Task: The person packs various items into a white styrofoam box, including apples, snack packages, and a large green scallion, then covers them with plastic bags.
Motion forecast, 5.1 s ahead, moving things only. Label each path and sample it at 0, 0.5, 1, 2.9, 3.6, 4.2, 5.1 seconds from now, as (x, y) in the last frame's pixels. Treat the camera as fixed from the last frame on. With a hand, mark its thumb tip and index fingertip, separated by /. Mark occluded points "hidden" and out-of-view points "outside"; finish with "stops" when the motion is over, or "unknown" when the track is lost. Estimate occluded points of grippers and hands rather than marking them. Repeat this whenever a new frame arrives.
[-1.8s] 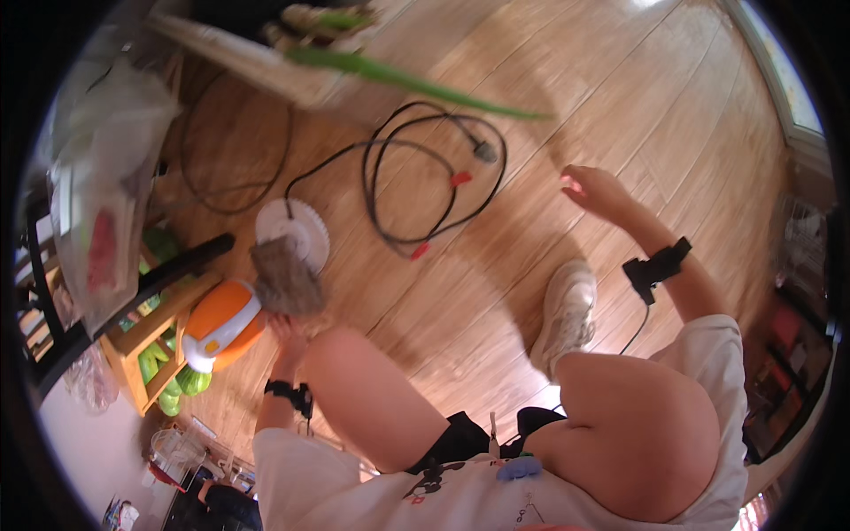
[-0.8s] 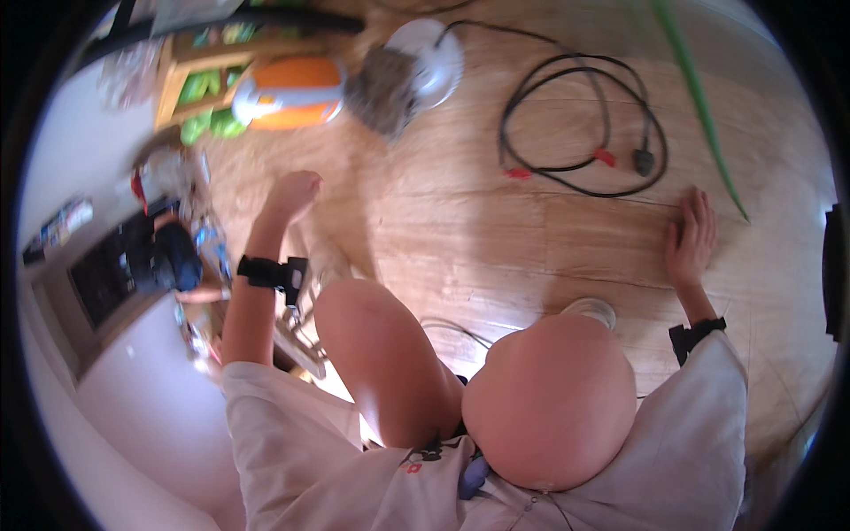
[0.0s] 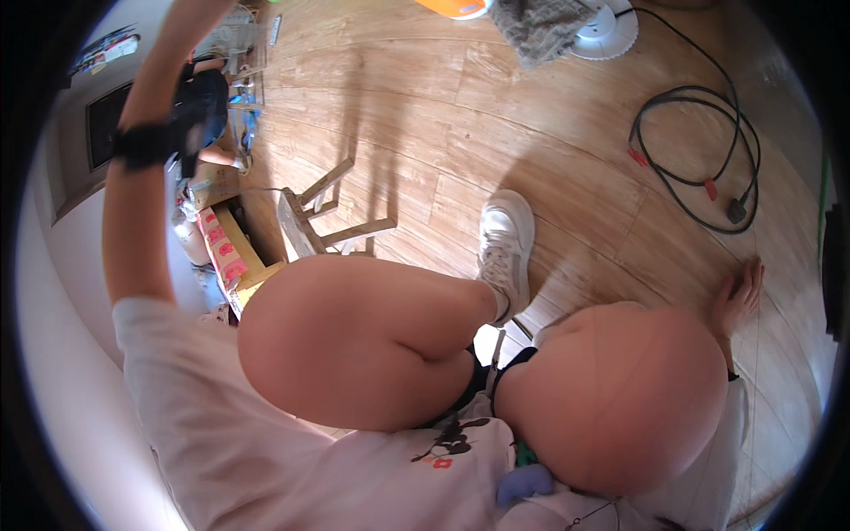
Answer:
coiled black power cord: (696, 157) (696, 157) (696, 157) (696, 157) (693, 149) (595, 104) (595, 104)
left hand: outside outside (334, 150)/(325, 143) (407, 44)/(426, 27) (635, 175)/(649, 164) (515, 107)/(526, 79) unknown
right hand: (737, 274)/(751, 260) (727, 298)/(742, 284) (721, 302)/(738, 287) (722, 307)/(737, 292) unknown

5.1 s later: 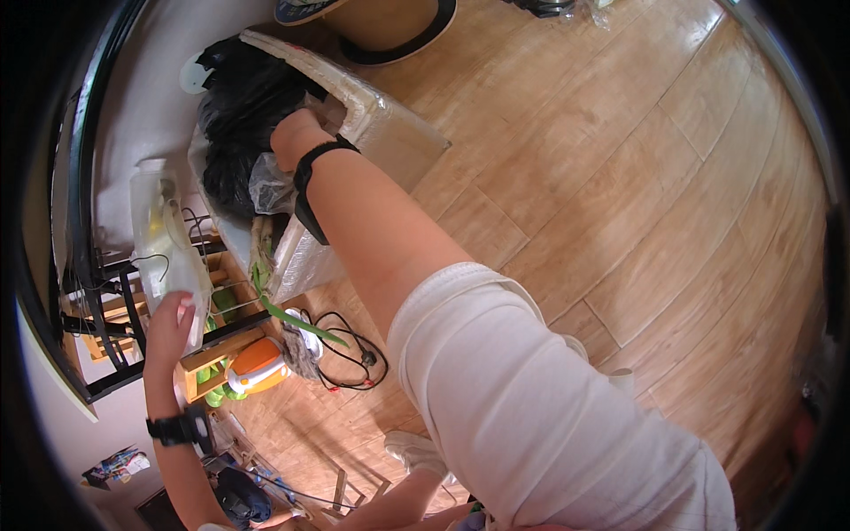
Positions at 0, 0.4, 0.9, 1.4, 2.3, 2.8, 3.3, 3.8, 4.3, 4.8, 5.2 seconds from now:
large black plastic bag: (246, 113) (244, 123) (248, 126) (261, 177) (267, 187) outside (647, 103) (597, 265) stops
crumpled clear plastic bag: (271, 183) (271, 183) (271, 183) (271, 183) (271, 183) (271, 183) (384, 188) (243, 183) (278, 328) (290, 331) (291, 332)
left hand: (190, 318)/(187, 302) (268, 273)/(262, 251) (296, 265)/(284, 231) (357, 325)/(340, 289) (227, 233)/(232, 221) (292, 240)/(290, 223) (356, 241)/(334, 182) (237, 218)/(241, 214) (298, 340)/(295, 345) (307, 333)/(293, 351) (304, 342)/(290, 353)
right hand: (282, 153)/(282, 148) (287, 155)/(288, 150) (290, 150)/(295, 145) (324, 147)/(337, 146) (301, 61)/(303, 45) unknown

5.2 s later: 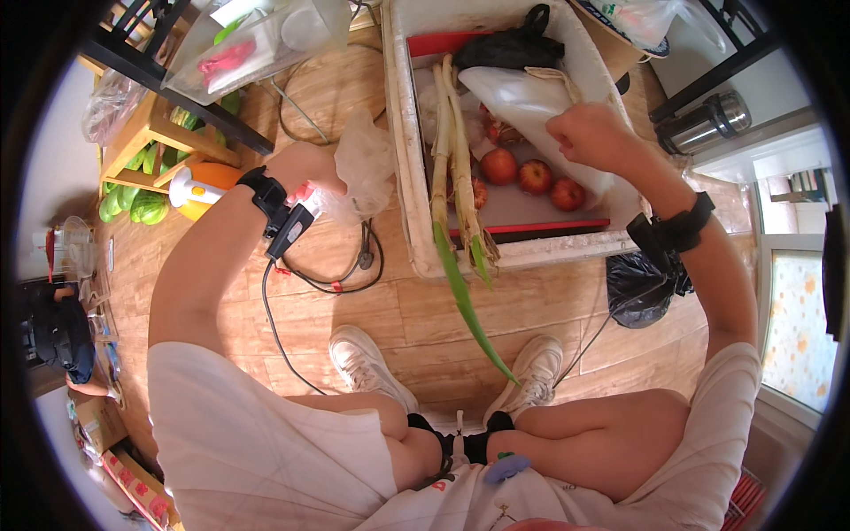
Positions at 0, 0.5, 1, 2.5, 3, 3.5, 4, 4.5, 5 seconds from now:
crumpled clear plastic bag: (359, 170) (368, 166) (353, 162) (374, 141) stops
flat translucent white bag: (534, 117) (674, 95) (668, 248) hidden hidden hidden (636, 263) stops
small black plastic bag: (509, 49) (509, 49) (509, 49) (486, 61) (499, 58) (493, 65) (639, 37) (642, 163) (644, 129)
left hand: (339, 194)/(306, 194) (344, 179)/(314, 181) (327, 183)/(294, 188) (440, 89)/(428, 91) stops
right hand: (568, 140)/(571, 136) (750, 108)/(766, 127) (691, 280)/(695, 282) (510, 67)/(518, 36) (546, 67)/(547, 53) (519, 62)/(532, 50) (678, 7)/(671, 7) (661, 176)/(668, 170) (451, 141)/(469, 153)

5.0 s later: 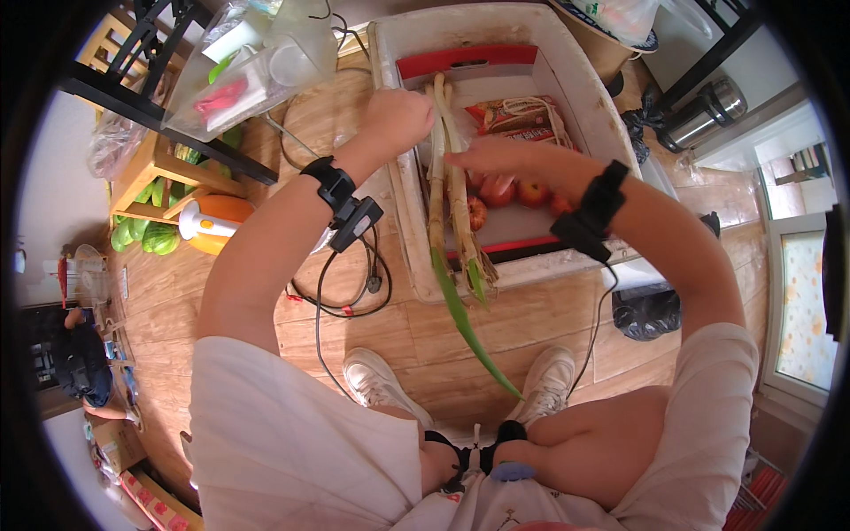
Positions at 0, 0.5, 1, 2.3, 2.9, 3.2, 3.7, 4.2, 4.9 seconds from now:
bunch of large scallions: (450, 219) (463, 209) (640, 142) (589, 316) stops
small white plastic bag: (438, 135) (438, 135) (438, 135) (446, 133) (440, 102) (311, 180) (311, 278) stops
beige rope: (537, 114) (537, 114) (537, 114) (537, 114) (537, 114) (537, 114) (517, 113) (556, 114) hidden
left hand: (425, 113)/(416, 117) (426, 110)/(420, 112) (421, 106)/(421, 103) (429, 150)/(432, 140) (403, 73)/(402, 75) (297, 136)/(292, 135) (410, 108)/(415, 97) (423, 123)/(427, 117) (424, 125)/(422, 123)
right hand: (446, 163)/(465, 173) (431, 176)/(433, 171) (607, 74)/(608, 49) (559, 141)/(548, 115) (572, 166)/(566, 155) (569, 168)/(562, 155) (528, 147)/(517, 128) (578, 89)/(577, 76) (537, 96)/(518, 73)

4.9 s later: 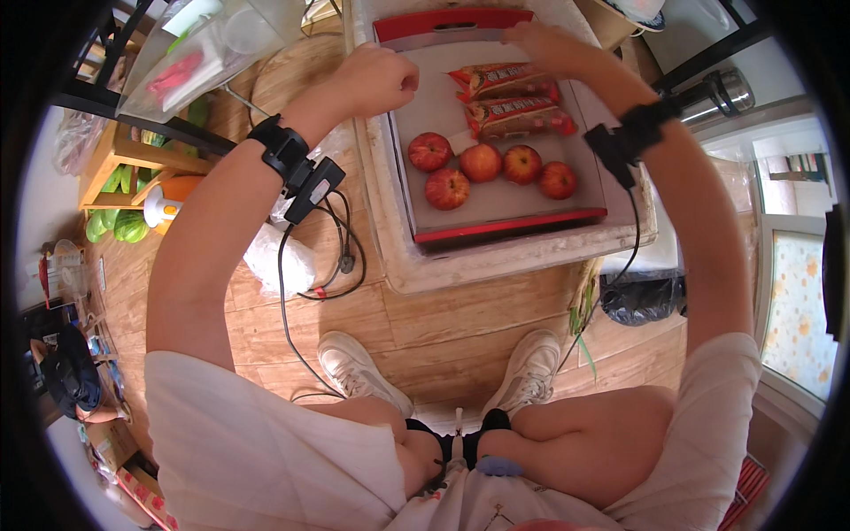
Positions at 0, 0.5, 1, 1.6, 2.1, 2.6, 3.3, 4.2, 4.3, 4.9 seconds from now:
red-orange snack package: (502, 80) (475, 79) (448, 41) (468, 37) (485, 41) stops
red-orange snack package: (518, 117) (518, 117) (518, 117) (518, 117) (511, 117) (494, 79) (481, 70) stops
red apple: (429, 151) (429, 151) (429, 151) (429, 151) (429, 151) (429, 151) (429, 151) (429, 151) (429, 151) (481, 102)
left hand: (404, 90)/(401, 87) (412, 95)/(408, 94) (422, 97)/(416, 97) (420, 96)/(416, 94) (414, 92)/(411, 92) (417, 93)/(414, 92) (418, 93)/(416, 92) (424, 87)/(422, 86) stops
right hand: (533, 63)/(513, 37) (515, 94)/(482, 65) (491, 61)/(463, 31) (510, 54)/(482, 15) (542, 136)/(508, 99) (523, 100)/(502, 65) (503, 85)/(483, 49) (454, 118)/(434, 85) (448, 130)/(431, 98) (490, 119)/(475, 89)

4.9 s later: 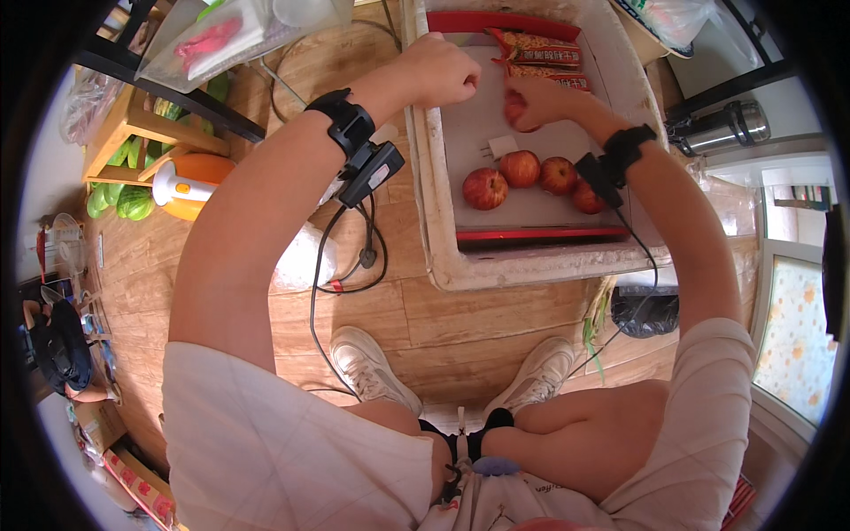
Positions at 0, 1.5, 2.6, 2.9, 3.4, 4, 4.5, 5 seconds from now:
red apple: (518, 109) (571, 114) stops
red apple: (485, 189) (474, 190) (537, 117) (534, 116) (535, 121) (535, 121) (535, 121) hidden
red apple: (519, 169) (519, 169) (519, 169) (519, 169) (512, 176) (511, 113) (503, 99) (491, 107)
right hand: (520, 126)/(507, 94) (502, 204)/(463, 177) (554, 129)/(524, 102) (526, 120)/(510, 88) (527, 196)/(500, 167) (510, 104)/(501, 102) (495, 101)/(507, 83) (503, 112)/(481, 103)

